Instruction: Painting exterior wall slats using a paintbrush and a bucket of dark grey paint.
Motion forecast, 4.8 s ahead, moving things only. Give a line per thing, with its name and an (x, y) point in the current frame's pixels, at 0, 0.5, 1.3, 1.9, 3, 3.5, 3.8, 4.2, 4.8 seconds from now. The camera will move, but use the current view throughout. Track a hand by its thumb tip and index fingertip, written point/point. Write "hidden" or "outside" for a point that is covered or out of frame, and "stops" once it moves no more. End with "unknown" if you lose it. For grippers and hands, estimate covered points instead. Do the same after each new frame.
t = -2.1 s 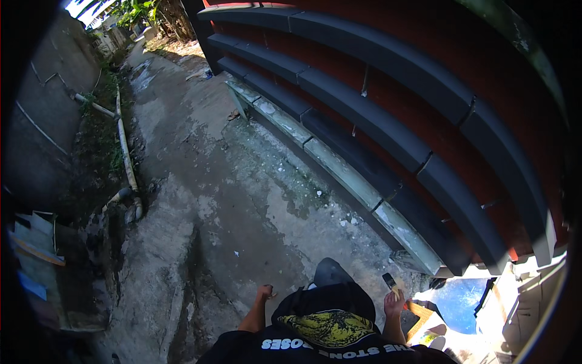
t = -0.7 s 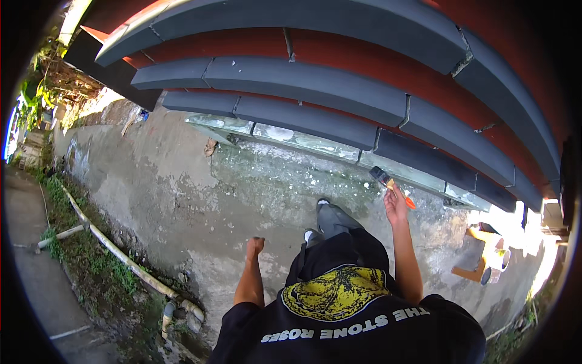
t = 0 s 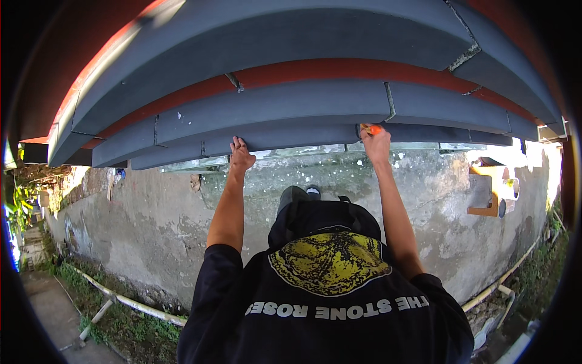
paintbrush with orange handle: (367, 130) (304, 138) (352, 135) (380, 134) (364, 125) (361, 124) (371, 123) (378, 130) (314, 131)
right hand: (364, 130)/(367, 124) (305, 140)/(306, 135) (350, 134)/(349, 130) (376, 132)/(376, 127) (366, 119)/(366, 116) (361, 118)/(363, 118) (364, 119)/(366, 120) (369, 123)/(372, 123) (313, 128)/(315, 127)

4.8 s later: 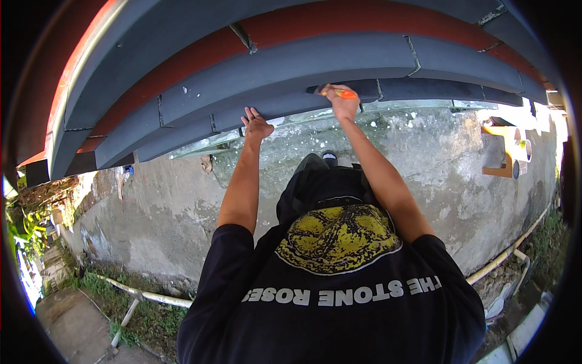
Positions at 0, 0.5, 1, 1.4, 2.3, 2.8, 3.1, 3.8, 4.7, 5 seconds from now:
paintbrush with orange handle: (331, 92) (358, 94) (374, 86) (313, 96) (359, 83) (284, 100) (380, 84) (368, 87) (358, 88) (286, 99)
right hand: (329, 89)/(332, 88) (357, 92)/(359, 89) (367, 86)/(369, 80) (309, 97)/(312, 95) (354, 84)/(358, 82) (284, 100)/(285, 97) (374, 81)/(379, 82) (364, 89)/(362, 79) (360, 89)/(353, 80) (293, 101)/(283, 95)

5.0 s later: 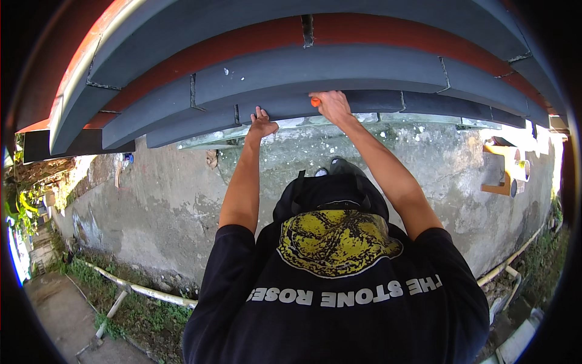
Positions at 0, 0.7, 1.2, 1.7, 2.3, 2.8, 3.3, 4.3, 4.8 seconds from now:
paintbrush with orange handle: (316, 100) (324, 100) (396, 93) (349, 110) (357, 102) (356, 94) (350, 95) (334, 105) (410, 107)
right hand: (322, 102)/(313, 96) (329, 100)/(319, 94) (394, 95)/(394, 90) (353, 112)/(351, 105) (359, 103)/(358, 99) (349, 94)/(355, 94) (341, 92)/(346, 89) (334, 103)/(333, 98) (404, 106)/(405, 102)

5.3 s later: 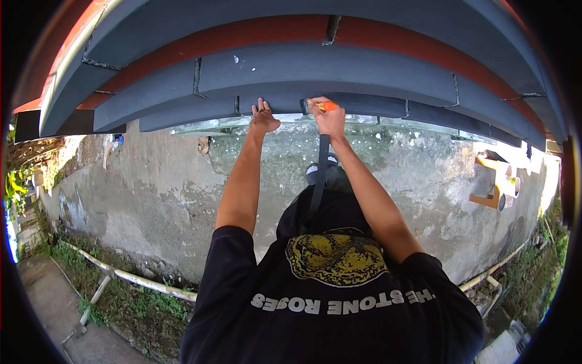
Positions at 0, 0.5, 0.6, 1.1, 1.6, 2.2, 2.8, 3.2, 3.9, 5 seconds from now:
paintbrush with orange handle: (318, 106) (400, 107) (366, 102) (368, 98) (385, 103) (417, 112) (409, 112) (419, 115) (309, 97) (387, 121)
right hand: (317, 105)/(317, 102) (394, 103)/(394, 98) (369, 101)/(368, 96) (362, 95)/(363, 94) (379, 96)/(381, 96) (415, 104)/(414, 104) (406, 107)/(407, 105) (412, 110)/(412, 107) (306, 99)/(308, 96) (383, 119)/(383, 112)

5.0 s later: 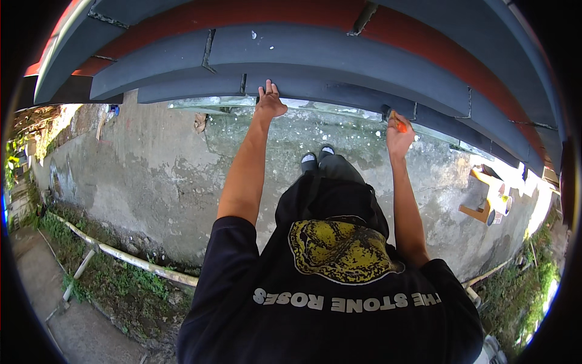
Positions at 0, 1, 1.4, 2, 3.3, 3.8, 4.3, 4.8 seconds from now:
paintbrush with orange handle: (396, 121) (336, 89) (409, 105) (380, 95) (360, 103) (373, 102) (403, 106) (316, 85)
right hand: (392, 118)/(393, 111) (336, 91)/(337, 85) (402, 98)/(404, 100) (372, 90)/(375, 90) (356, 102)/(356, 99) (375, 102)/(375, 96) (402, 106)/(402, 103) (319, 87)/(318, 83)

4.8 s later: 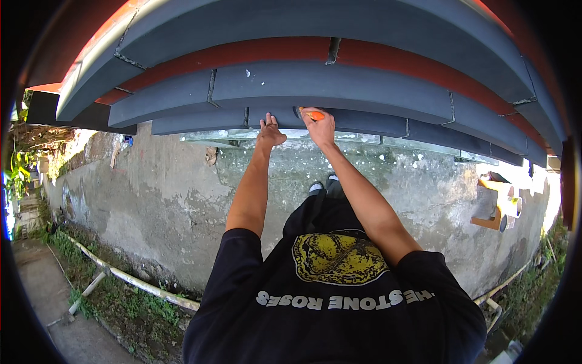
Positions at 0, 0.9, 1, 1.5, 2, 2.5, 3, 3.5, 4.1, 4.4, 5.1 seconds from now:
paintbrush with orange handle: (310, 114) (365, 113) (359, 114) (324, 112) (372, 115) (331, 119) (427, 136) (436, 135) (424, 128) (345, 119) (373, 122)
right hand: (312, 116)/(312, 112) (360, 111)/(367, 111) (352, 110)/(361, 109) (325, 105)/(335, 100) (367, 110)/(371, 112) (330, 118)/(332, 111) (417, 130)/(419, 126) (428, 130)/(430, 127) (415, 119)/(417, 121) (342, 113)/(346, 112) (366, 116)/(369, 116)

